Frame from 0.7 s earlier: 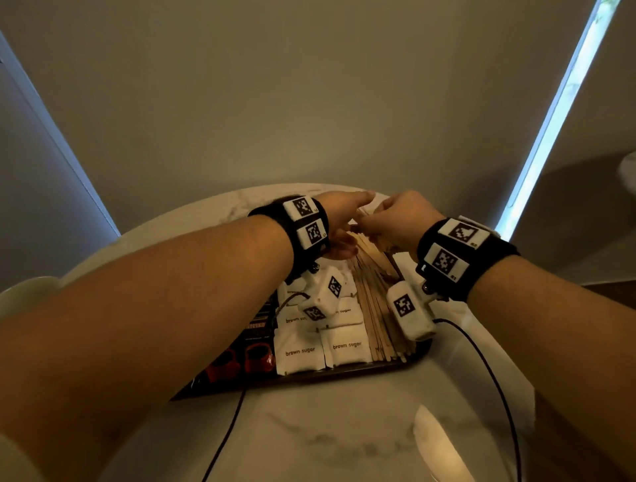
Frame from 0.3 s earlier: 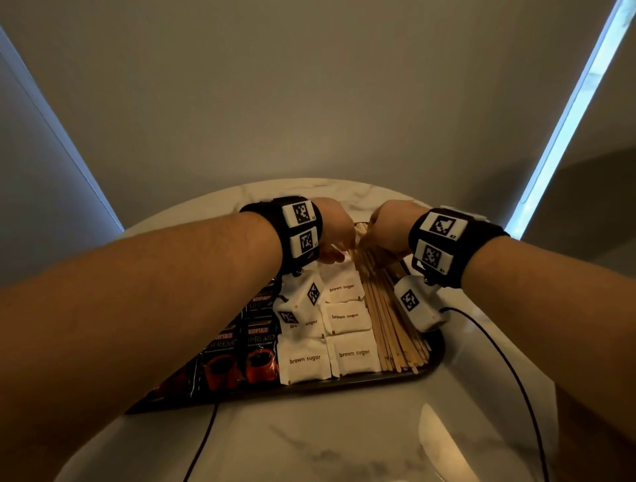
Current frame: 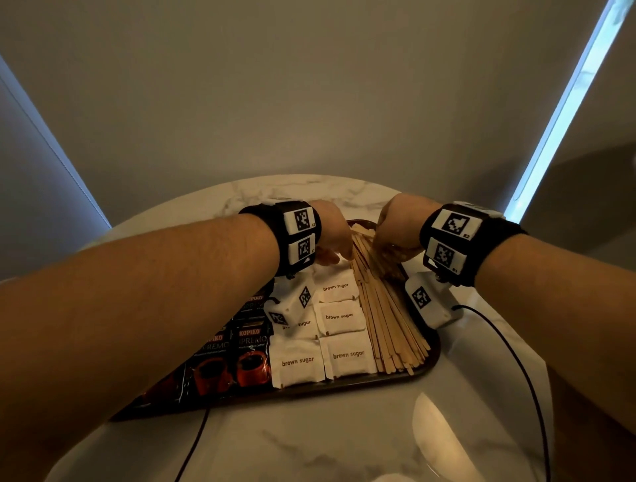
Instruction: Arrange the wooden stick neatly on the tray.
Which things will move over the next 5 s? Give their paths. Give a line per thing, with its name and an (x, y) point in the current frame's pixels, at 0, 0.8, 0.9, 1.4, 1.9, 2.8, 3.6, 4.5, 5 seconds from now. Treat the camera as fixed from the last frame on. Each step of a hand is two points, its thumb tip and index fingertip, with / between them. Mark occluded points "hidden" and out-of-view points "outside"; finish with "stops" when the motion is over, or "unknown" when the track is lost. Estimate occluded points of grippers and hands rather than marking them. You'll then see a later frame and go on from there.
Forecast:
bunch of wooden stir sticks: (370, 256) (373, 254) (372, 255) (377, 257) (377, 258) (375, 259) (278, 203) stops
dark tray of sachets: (266, 314) (266, 314) (266, 314) (266, 314) (266, 314) (266, 314) (280, 296) (252, 283) (213, 236)
left hand: (353, 255)/(347, 242) (352, 254)/(344, 234) (353, 255)/(345, 240) (367, 254)/(359, 235) (371, 258)/(362, 236) (365, 261)/(354, 240) (353, 323)/(350, 306) (284, 346)/(277, 323) (217, 276)/(214, 267)
right hand: (372, 239)/(383, 234) (386, 252)/(389, 244) (390, 252)/(391, 246) (431, 261)/(441, 257) (386, 226)/(389, 226) (397, 281)/(389, 261) (403, 267)/(403, 262) (369, 253)/(382, 253) (325, 231)/(326, 230)

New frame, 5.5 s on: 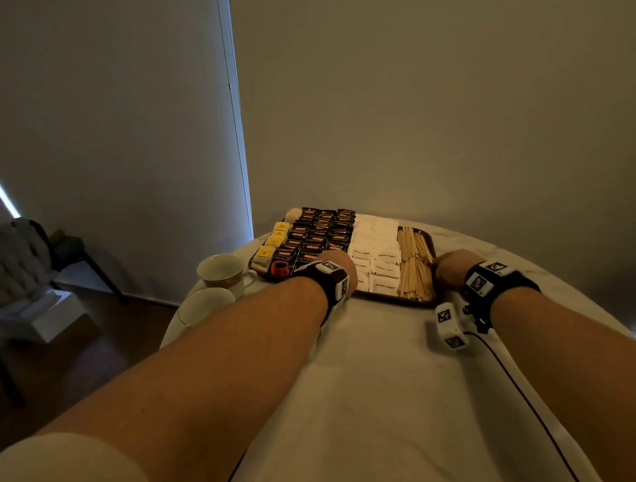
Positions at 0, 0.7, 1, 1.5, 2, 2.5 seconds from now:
white teacup with patterned band: (206, 308) (206, 308) (208, 320) (209, 322) (448, 281) (483, 259)
white teacup with patterned band: (222, 274) (222, 274) (219, 274) (252, 268) (517, 272) (546, 271)
left hand: (344, 286)/(338, 272) (217, 312)/(170, 299) (181, 337)/(161, 342) (183, 292)/(174, 314) (435, 263)/(440, 279) (484, 271)/(495, 274)
right hand: (437, 277)/(439, 272) (270, 278)/(267, 268) (246, 271)/(250, 271) (278, 273)/(271, 280) (526, 283)/(521, 287) (550, 282)/(543, 285)

